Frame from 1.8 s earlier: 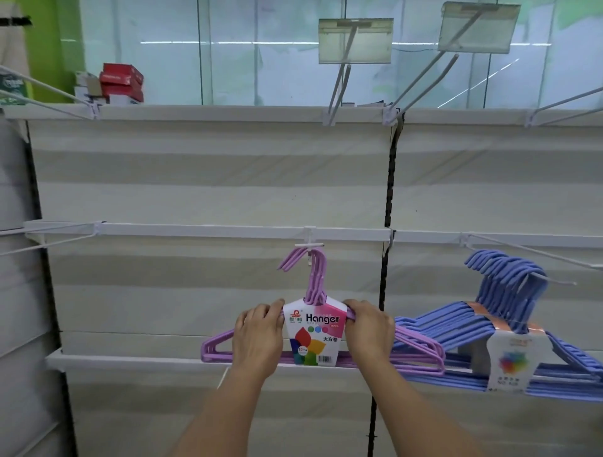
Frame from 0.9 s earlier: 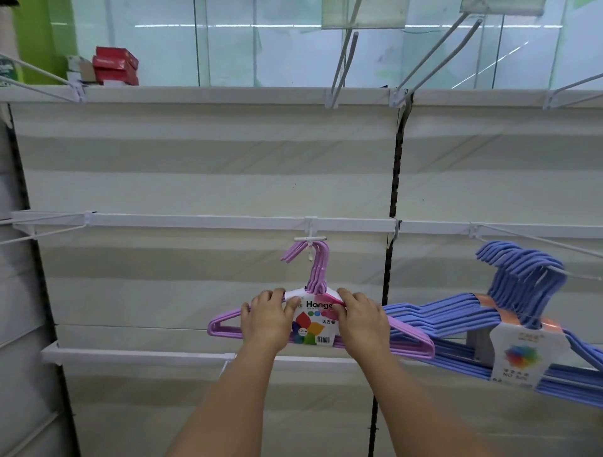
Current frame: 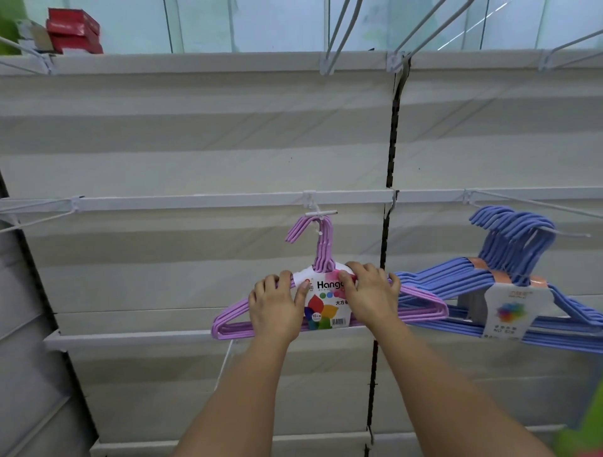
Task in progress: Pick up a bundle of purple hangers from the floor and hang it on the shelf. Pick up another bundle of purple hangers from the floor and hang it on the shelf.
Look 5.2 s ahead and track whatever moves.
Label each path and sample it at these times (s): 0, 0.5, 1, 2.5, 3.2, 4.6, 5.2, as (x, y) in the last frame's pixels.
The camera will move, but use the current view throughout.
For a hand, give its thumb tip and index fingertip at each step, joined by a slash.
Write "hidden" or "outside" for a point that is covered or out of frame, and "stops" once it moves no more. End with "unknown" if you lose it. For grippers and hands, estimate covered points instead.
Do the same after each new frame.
purple hanger bundle: (325, 299) (324, 297) (310, 292) stops
left hand: (303, 280)/(287, 273) (307, 292)/(285, 270) (467, 404)/(446, 386) outside outside outside outside
right hand: (342, 268)/(346, 263) (359, 289)/(370, 270) (554, 428)/(558, 403) unknown

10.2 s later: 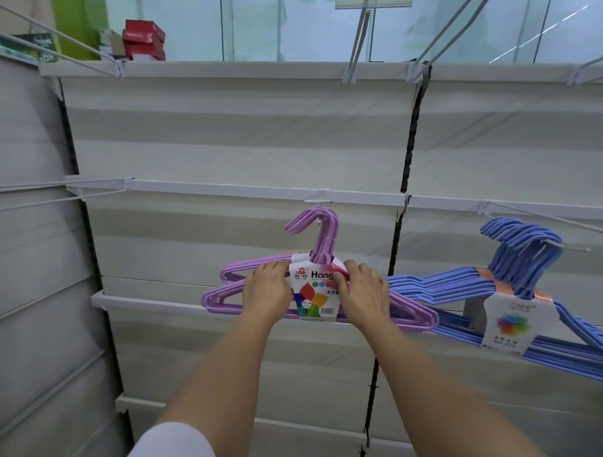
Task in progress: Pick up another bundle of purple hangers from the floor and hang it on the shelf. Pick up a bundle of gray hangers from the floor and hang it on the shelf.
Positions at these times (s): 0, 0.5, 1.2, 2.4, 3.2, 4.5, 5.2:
purple hanger bundle: (315, 290) (323, 288) (325, 291) (386, 316) stops
left hand: (284, 274)/(287, 258) (306, 263)/(297, 256) (304, 288)/(283, 260) outside unknown
right hand: (336, 269)/(343, 267) (338, 262)/(347, 260) (354, 289)/(369, 272) outside unknown

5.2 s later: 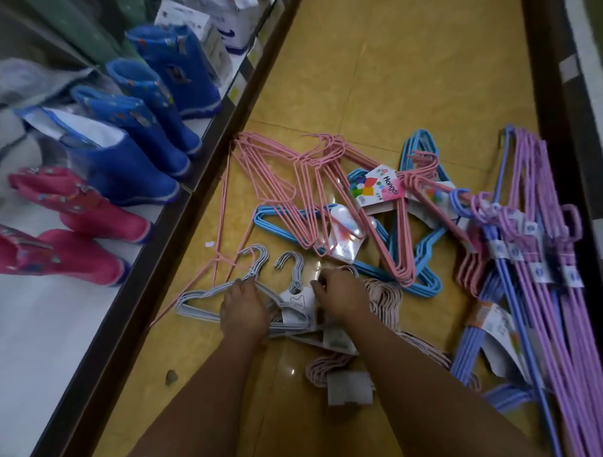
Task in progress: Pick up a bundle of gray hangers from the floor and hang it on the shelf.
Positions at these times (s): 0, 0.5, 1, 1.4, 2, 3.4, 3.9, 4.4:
gray hanger bundle: (278, 308) (273, 309) (298, 311) (302, 318) (325, 301) hidden hidden hidden
left hand: (259, 298)/(249, 272) (258, 305)/(249, 270) (278, 307)/(263, 282) (270, 310)/(265, 288) (269, 290)/(278, 277) unknown
right hand: (313, 278)/(321, 285) (294, 298)/(291, 292) (321, 307)/(326, 284) (329, 303)/(326, 294) (363, 292)/(358, 263) unknown

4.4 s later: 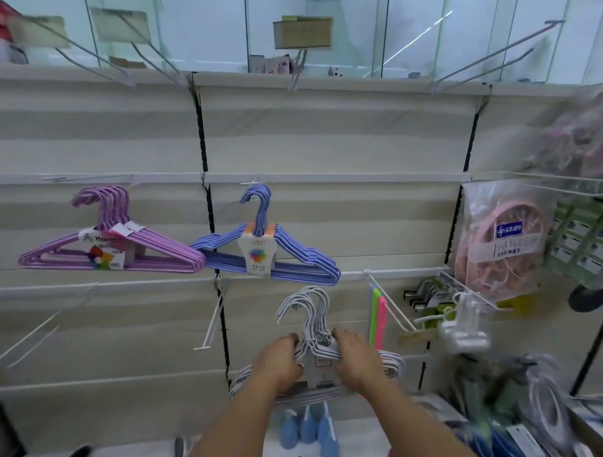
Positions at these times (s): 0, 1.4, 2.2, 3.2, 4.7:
gray hanger bundle: (318, 366) (253, 382) (241, 261) (61, 304) outside
left hand: (299, 364)/(295, 348) (223, 380)/(236, 355) (211, 248)/(215, 243) outside/(15, 290) outside
right hand: (340, 357)/(332, 335) (261, 368)/(268, 350) (272, 285)/(270, 259) (102, 279)/(98, 277) outside

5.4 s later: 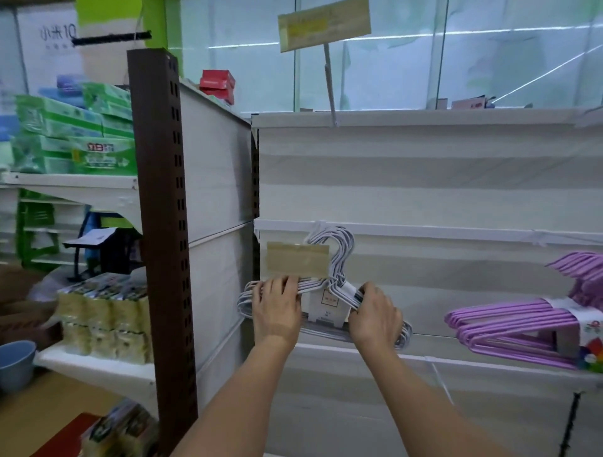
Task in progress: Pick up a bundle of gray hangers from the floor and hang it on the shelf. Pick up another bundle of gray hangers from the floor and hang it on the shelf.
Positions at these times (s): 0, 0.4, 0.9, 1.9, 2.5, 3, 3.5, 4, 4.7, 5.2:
gray hanger bundle: (327, 303) (316, 314) (316, 325) (315, 303) (317, 305) (311, 305) (311, 305) hidden hidden hidden
left hand: (295, 308)/(296, 288) (281, 325)/(284, 296) (302, 308)/(294, 287) (303, 281)/(302, 285) (301, 290)/(296, 285) (288, 315)/(282, 293) outside/(349, 442) outside unknown
right hand: (364, 307)/(361, 293) (353, 309)/(348, 298) (323, 330)/(335, 302) (321, 290)/(329, 280) (324, 293)/(339, 281) (347, 320)/(364, 306) outside outside unknown

